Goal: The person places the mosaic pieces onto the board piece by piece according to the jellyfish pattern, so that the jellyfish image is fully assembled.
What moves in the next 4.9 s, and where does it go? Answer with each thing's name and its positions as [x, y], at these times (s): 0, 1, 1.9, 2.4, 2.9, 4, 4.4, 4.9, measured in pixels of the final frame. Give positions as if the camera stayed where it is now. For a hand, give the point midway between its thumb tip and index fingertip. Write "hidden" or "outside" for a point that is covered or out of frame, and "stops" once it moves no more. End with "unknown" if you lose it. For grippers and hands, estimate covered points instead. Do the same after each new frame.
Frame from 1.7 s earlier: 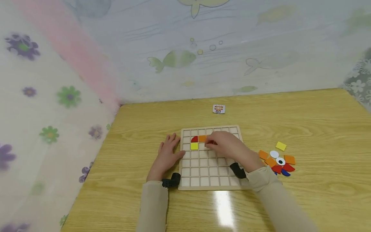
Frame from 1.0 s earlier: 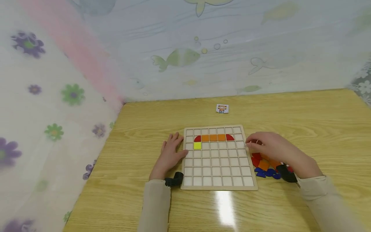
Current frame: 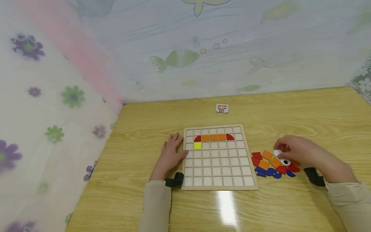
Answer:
white round eye piece: [278, 153] [254, 142] [224, 137] [211, 139] [206, 145] stops
right hand: [274, 155] [250, 143] [221, 135] [208, 137] [204, 142] [204, 139] [210, 139] [233, 140]

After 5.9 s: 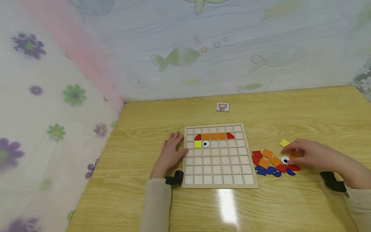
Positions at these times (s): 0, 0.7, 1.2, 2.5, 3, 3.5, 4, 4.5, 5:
white round eye piece: [285, 160] [284, 160] [277, 156] [231, 137] [224, 141] stops
right hand: [282, 157] [281, 160] [273, 157] [229, 135] [221, 139] [220, 141] [220, 140] [241, 135] [264, 135]

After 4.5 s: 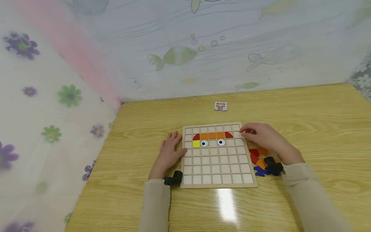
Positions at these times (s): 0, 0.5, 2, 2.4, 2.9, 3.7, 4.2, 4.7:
yellow square tile: hidden hidden [256, 137] [246, 137] [236, 138] [230, 142] stops
right hand: [239, 134] [262, 134] [251, 134] [242, 135] [232, 136] [228, 140] [229, 137] [242, 140]

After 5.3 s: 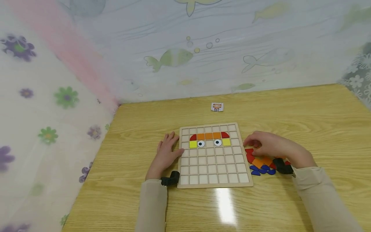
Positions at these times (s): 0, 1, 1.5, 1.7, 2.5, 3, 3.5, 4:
red quarter-circle tile: [249, 151] [247, 139] [232, 141] [226, 142] [201, 146] [194, 152] stops
right hand: [246, 150] [243, 141] [227, 141] [221, 141] [196, 145] [190, 149] stops

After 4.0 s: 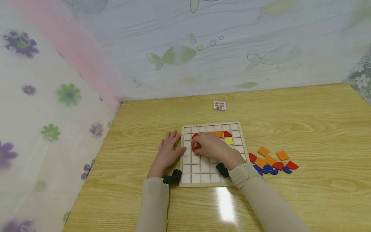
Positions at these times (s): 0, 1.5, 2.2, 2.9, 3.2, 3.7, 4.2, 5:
orange square tile: [263, 151] hidden [263, 152] [261, 144] [259, 141] [241, 143] [221, 146] [209, 146]
right hand: [192, 151] [220, 136] [254, 148] [258, 146] [254, 142] [235, 142] [216, 143] [205, 144]

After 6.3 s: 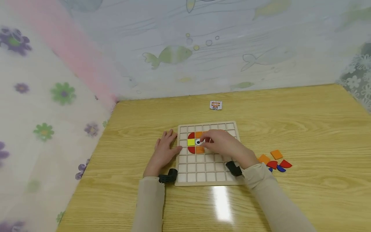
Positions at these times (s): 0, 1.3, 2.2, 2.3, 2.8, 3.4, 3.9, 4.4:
orange square tile: [264, 159] hidden [264, 158] [264, 158] [263, 154] [259, 148] [249, 149] [232, 148]
right hand: [200, 144] [235, 146] [260, 155] [260, 155] [259, 154] [256, 148] [245, 148] [229, 147]

